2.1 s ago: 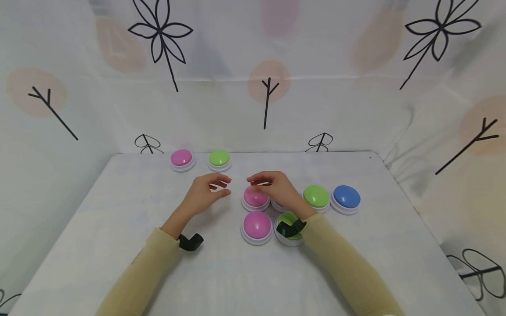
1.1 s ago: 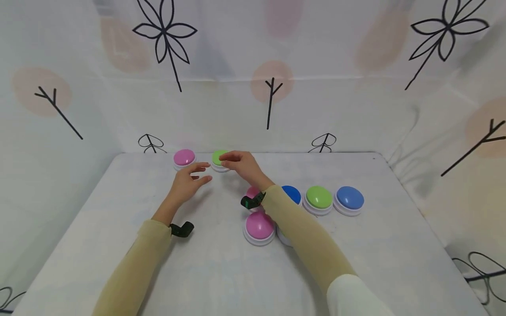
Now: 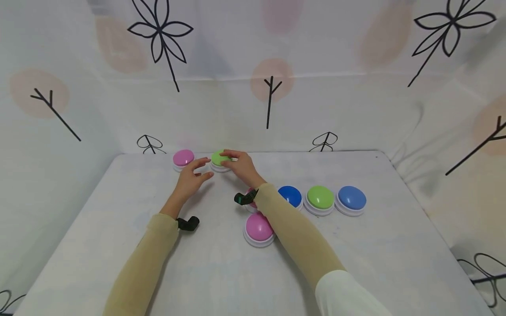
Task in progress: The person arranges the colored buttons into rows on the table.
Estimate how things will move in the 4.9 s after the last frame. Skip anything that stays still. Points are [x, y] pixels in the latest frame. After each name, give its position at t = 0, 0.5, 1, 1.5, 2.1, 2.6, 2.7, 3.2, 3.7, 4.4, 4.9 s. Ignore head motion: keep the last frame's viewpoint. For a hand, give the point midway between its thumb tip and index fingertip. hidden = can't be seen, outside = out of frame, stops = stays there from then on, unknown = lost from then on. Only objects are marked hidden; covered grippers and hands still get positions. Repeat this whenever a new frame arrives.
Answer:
left hand: [218, 166] [223, 162] [223, 161] [222, 162] [224, 163] [223, 163] [223, 164] [222, 164] [222, 163] [224, 158] [234, 158]
right hand: [227, 159] [229, 160] [229, 162] [233, 163] [233, 165] [231, 164] [232, 164] [230, 165] [229, 163] [231, 159] [242, 159]

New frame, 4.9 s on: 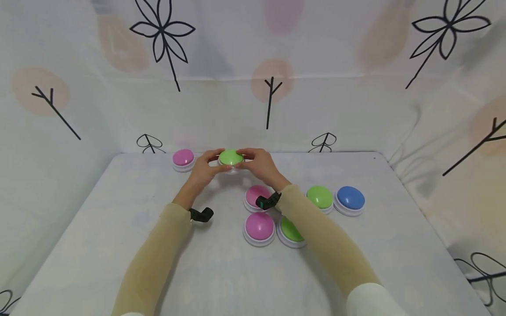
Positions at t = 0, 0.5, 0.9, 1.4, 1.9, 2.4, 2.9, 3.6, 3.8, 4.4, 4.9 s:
green button with white base: [230, 160] [245, 165] [259, 172] [274, 181] [291, 193] [308, 202] [320, 213] [327, 222] [327, 224] [328, 229] [328, 230]
left hand: [234, 157] [249, 163] [262, 170] [276, 178] [291, 190] [306, 200] [317, 211] [322, 223] [321, 224] stops
right hand: [242, 159] [257, 165] [270, 171] [287, 181] [304, 193] [322, 203] [335, 214] [342, 223] [343, 224] [344, 229] [343, 230]

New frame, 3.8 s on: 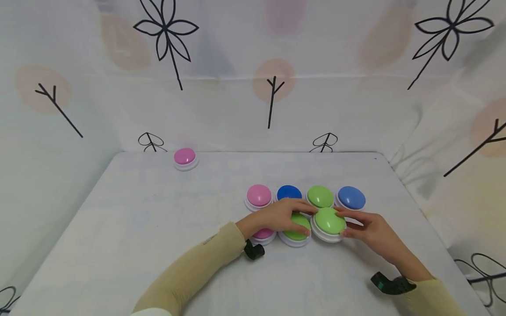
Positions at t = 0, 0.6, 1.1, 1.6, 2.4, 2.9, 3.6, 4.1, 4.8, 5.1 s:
left hand: [323, 224] [324, 227] [325, 227] [324, 221] [300, 202] [266, 189] [219, 183] [195, 179] [187, 172] [184, 168]
right hand: [344, 224] [345, 229] [345, 230] [343, 221] [330, 205] [312, 197] [277, 185] [244, 177] [202, 162] [194, 159]

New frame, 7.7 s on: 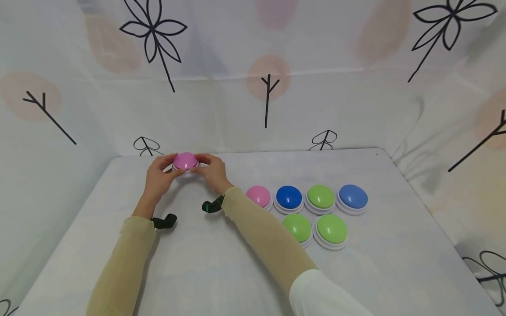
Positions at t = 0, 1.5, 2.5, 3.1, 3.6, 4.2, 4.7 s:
pink button with white base: [186, 163] [186, 158] [211, 163] [228, 167] [242, 170] [259, 175] [272, 181]
left hand: [187, 161] [186, 157] [211, 162] [228, 166] [242, 170] [260, 173] [273, 178]
right hand: [198, 162] [197, 156] [222, 160] [239, 165] [253, 169] [271, 173] [285, 179]

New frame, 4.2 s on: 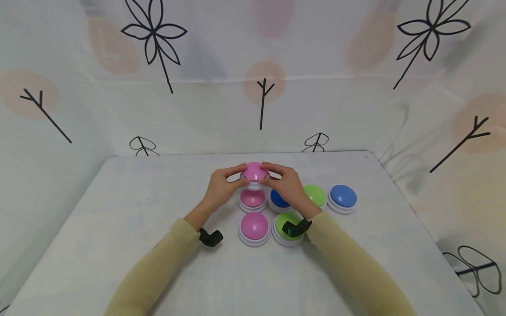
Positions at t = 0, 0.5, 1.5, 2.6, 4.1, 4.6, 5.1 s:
pink button with white base: [255, 175] [267, 180] [290, 188] [319, 199] [355, 219] [357, 224] [355, 228]
left hand: [256, 172] [268, 177] [291, 185] [319, 198] [352, 220] [354, 226] [353, 228]
right hand: [266, 173] [279, 178] [302, 187] [333, 199] [371, 217] [374, 221] [371, 225]

